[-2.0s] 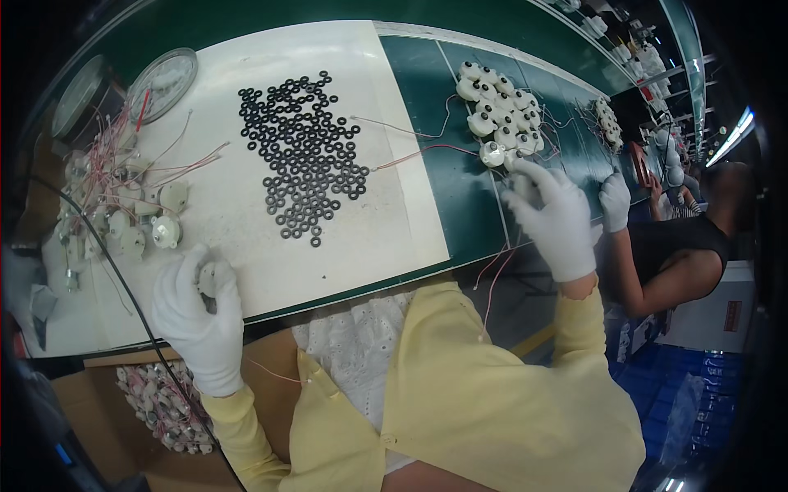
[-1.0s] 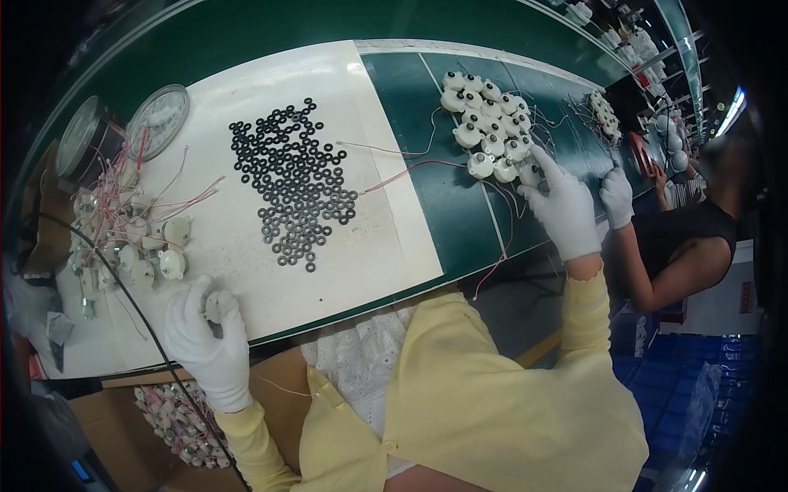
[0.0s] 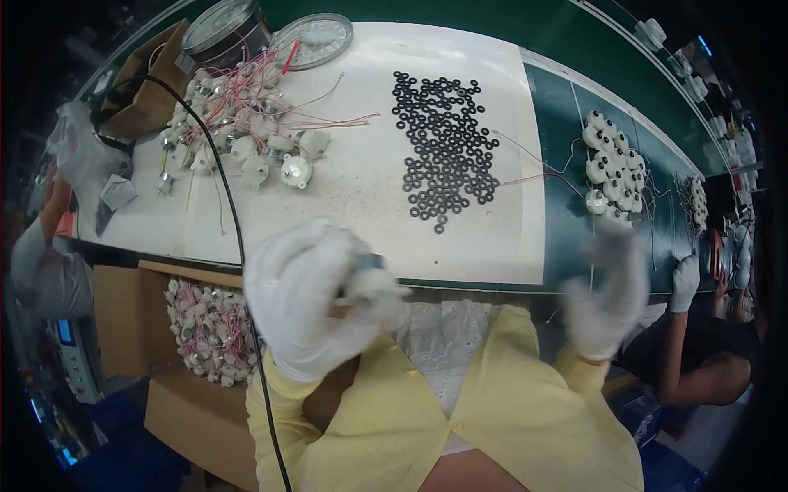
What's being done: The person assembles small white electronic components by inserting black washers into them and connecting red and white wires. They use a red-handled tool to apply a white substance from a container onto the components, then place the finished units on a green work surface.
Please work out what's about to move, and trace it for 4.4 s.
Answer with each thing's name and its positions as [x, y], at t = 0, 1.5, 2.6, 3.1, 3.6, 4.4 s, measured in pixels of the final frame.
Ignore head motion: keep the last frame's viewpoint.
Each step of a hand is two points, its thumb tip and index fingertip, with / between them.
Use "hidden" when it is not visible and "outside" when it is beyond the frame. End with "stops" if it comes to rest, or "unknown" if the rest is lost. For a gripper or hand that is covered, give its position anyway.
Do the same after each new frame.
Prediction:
white wired motor: [367, 282] [521, 206] [520, 237] [549, 220] [602, 238] [628, 234]
white wired motor: hidden [357, 217] [340, 219] [329, 218] [320, 218] [317, 213]
left hand: [377, 275]/[356, 221] [348, 222]/[360, 186] [324, 225]/[347, 175] [322, 225]/[343, 176] [310, 222]/[333, 172] [308, 214]/[334, 170]
right hand: [558, 274]/[606, 214] [526, 208]/[517, 188] [518, 249]/[517, 224] [561, 211]/[569, 194] [584, 244]/[598, 215] [629, 237]/[642, 211]

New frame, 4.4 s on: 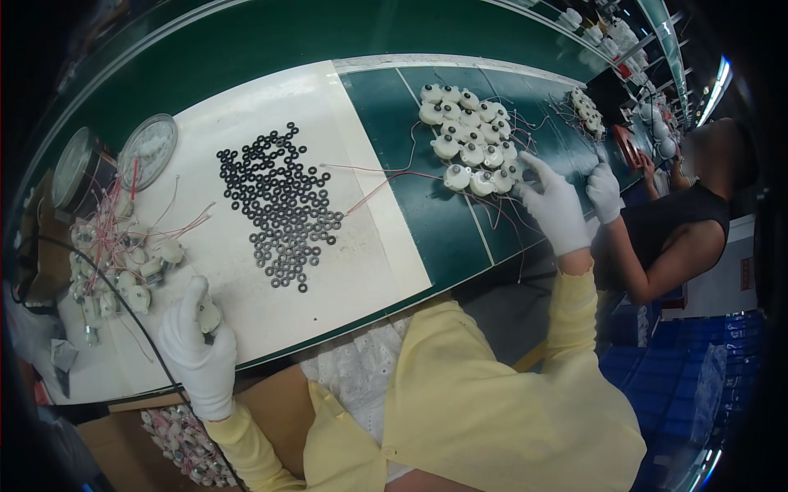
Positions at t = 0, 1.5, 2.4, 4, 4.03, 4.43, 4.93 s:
white wired motor: [207, 317] hidden [523, 244] [345, 264] [339, 263] [331, 268] [382, 248]
white wired motor: [170, 252] [170, 252] [214, 272] [223, 307] stops
left hand: [204, 319]/[199, 276] [388, 352]/[406, 343] [218, 272]/[195, 252] [228, 303]/[195, 266] [228, 303]/[195, 266] [228, 302]/[195, 266] [223, 310]/[193, 267]
right hand: [521, 188]/[524, 156] [467, 265]/[350, 272] [527, 186]/[484, 231] [360, 270]/[337, 251] [357, 270]/[331, 253] [349, 270]/[327, 268] [401, 247]/[382, 241]

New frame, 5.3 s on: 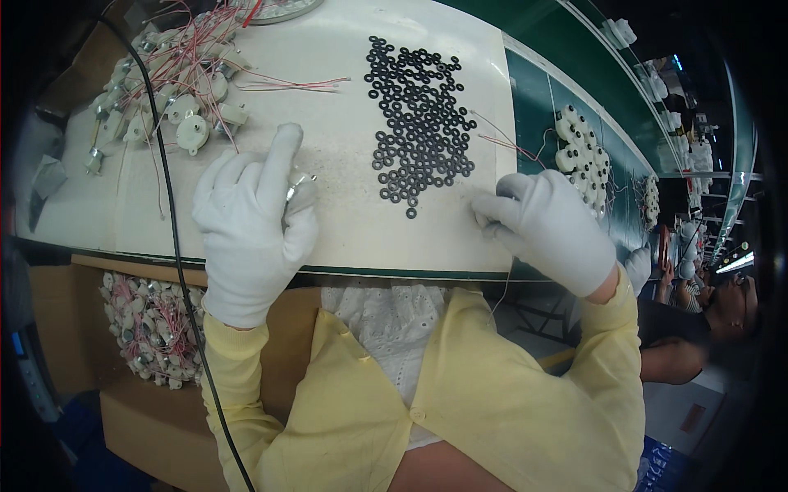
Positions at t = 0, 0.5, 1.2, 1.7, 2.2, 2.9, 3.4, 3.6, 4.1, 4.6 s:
white wired motor: [484, 214] [517, 200] [545, 207] hidden hidden hidden hidden hidden hidden hidden
white wired motor: [299, 191] [300, 189] [291, 188] [274, 180] [361, 258] hidden hidden hidden hidden hidden
white wired motor: [232, 116] [232, 116] [232, 116] [232, 116] [232, 116] [265, 154] [289, 175] [287, 173] [291, 144] [303, 124]
left hand: [290, 192]/[297, 125] [281, 192]/[290, 123] [273, 193]/[279, 125] [248, 193]/[248, 134] [330, 258]/[322, 177] [266, 151]/[263, 126] [294, 179]/[277, 156] [298, 174]/[281, 158] [315, 151]/[275, 156] [318, 134]/[278, 131]
right hand: [499, 225]/[488, 212] [520, 224]/[513, 204] [530, 215]/[536, 207] [522, 241]/[544, 201] [333, 289]/[339, 178] [547, 224]/[509, 247] [493, 200]/[507, 207] [493, 279]/[494, 278] [428, 280]/[427, 272] [389, 180]/[393, 158]

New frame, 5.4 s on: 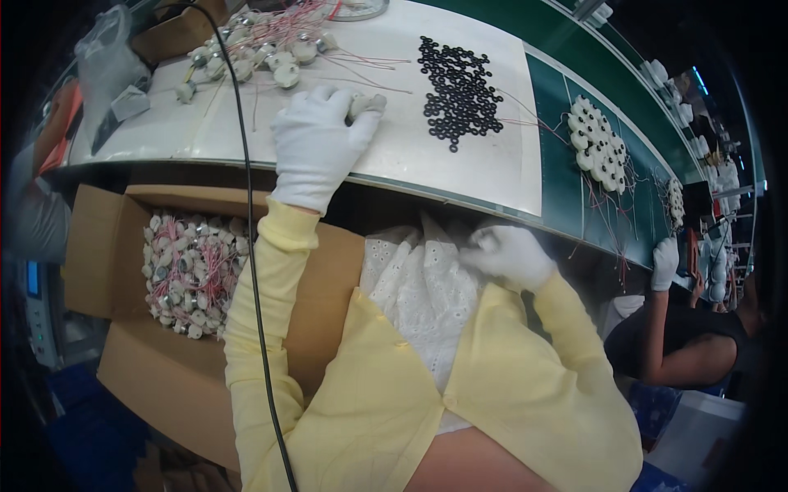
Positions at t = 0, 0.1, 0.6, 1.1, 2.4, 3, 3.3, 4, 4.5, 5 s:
white wired motor: hidden [502, 280] [551, 200] [524, 177] [529, 161] [511, 141] [512, 141] [514, 156] [512, 154] [547, 186]
white wired motor: [362, 107] [362, 108] [359, 120] [357, 126] [352, 128] [358, 129] [361, 124] [358, 124] [353, 124] [340, 132]
left hand: [376, 107]/[353, 103] [375, 108]/[353, 104] [366, 123]/[353, 105] [366, 123]/[354, 105] [359, 127]/[353, 103] [359, 131]/[355, 102] [370, 127]/[358, 101] [368, 122]/[357, 103] [363, 122]/[351, 101] [350, 128]/[341, 106]
right hand: [464, 258]/[477, 237] [493, 294]/[503, 270] [531, 221]/[547, 211] [510, 189]/[534, 195] [530, 164]/[531, 154] [513, 150]/[512, 129] [510, 153]/[512, 132] [519, 168]/[517, 148] [514, 163]/[517, 146] [550, 197]/[559, 176]

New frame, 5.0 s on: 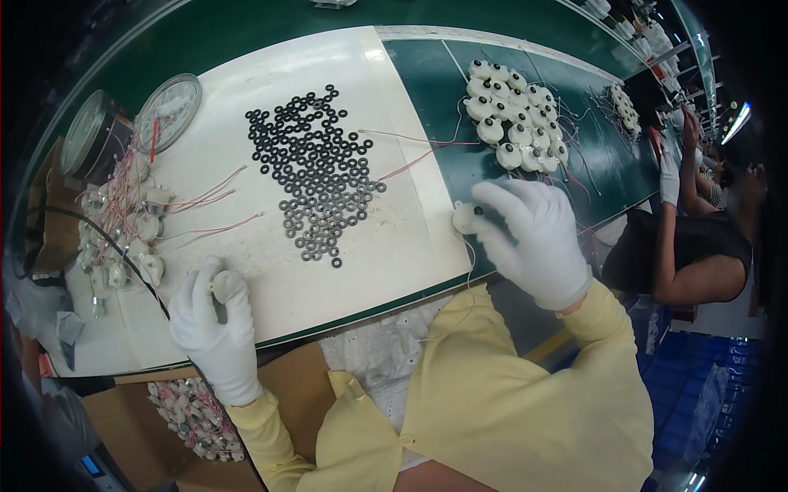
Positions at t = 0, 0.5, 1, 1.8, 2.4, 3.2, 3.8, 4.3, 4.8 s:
white wired motor: [467, 218] [486, 150] hidden hidden hidden hidden hidden hidden hidden
white wired motor: [228, 287] [232, 286] [235, 286] [193, 264] [203, 264] hidden hidden hidden hidden
tangled pile of wired motors: [123, 231] [123, 231] [123, 231] [123, 231] [123, 231] [150, 231] [148, 251] [160, 230] [167, 213]
left hand: [234, 277]/[213, 262] [243, 278]/[215, 261] [244, 277]/[219, 263] [200, 262]/[169, 247] [208, 261]/[176, 248] [215, 261]/[182, 245] [216, 262]/[191, 259] [214, 257]/[189, 251] [210, 266]/[184, 248]
right hand: [476, 227]/[477, 201] [477, 166]/[482, 151] [474, 149]/[478, 122] [113, 208]/[110, 182] [119, 205]/[129, 181] [95, 256]/[95, 233] [103, 302]/[95, 290] [98, 266]/[101, 251] [92, 217]/[103, 193]

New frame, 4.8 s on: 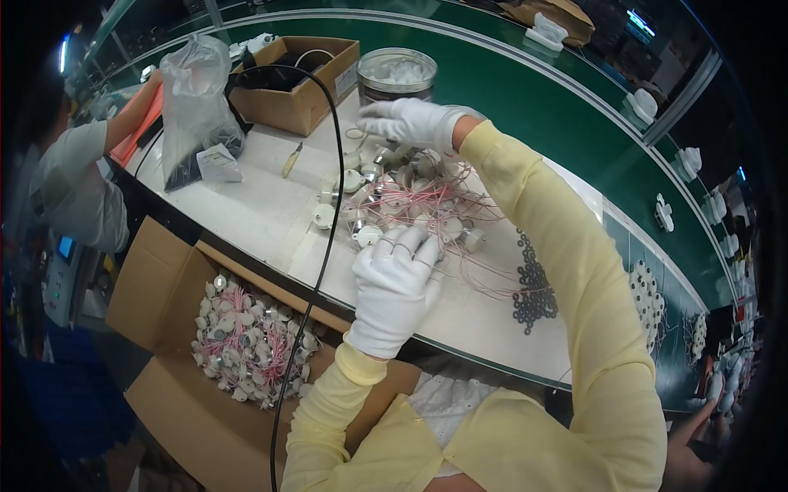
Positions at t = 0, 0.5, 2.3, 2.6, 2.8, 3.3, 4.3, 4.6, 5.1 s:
white wired motor: hidden hidden [470, 290] [458, 290] [462, 289] [460, 294] [456, 296] [452, 292] [442, 291]
white wired motor: hidden hidden hidden hidden [607, 310] [577, 309] [567, 342] [597, 342] [673, 364]
left hand: [430, 265]/[433, 239] [424, 269]/[427, 246] [472, 283]/[473, 261] [460, 283]/[463, 262] [463, 285]/[465, 264] [459, 287]/[465, 267] [450, 289]/[460, 265] [447, 285]/[459, 264] [443, 283]/[452, 263]
right hand: [349, 134]/[353, 124] [463, 210]/[445, 194] [694, 55]/[643, 26] [723, 180]/[700, 199] [613, 297]/[600, 295] [580, 310]/[572, 297] [557, 352]/[569, 336] [612, 328]/[585, 325] [689, 354]/[666, 339]

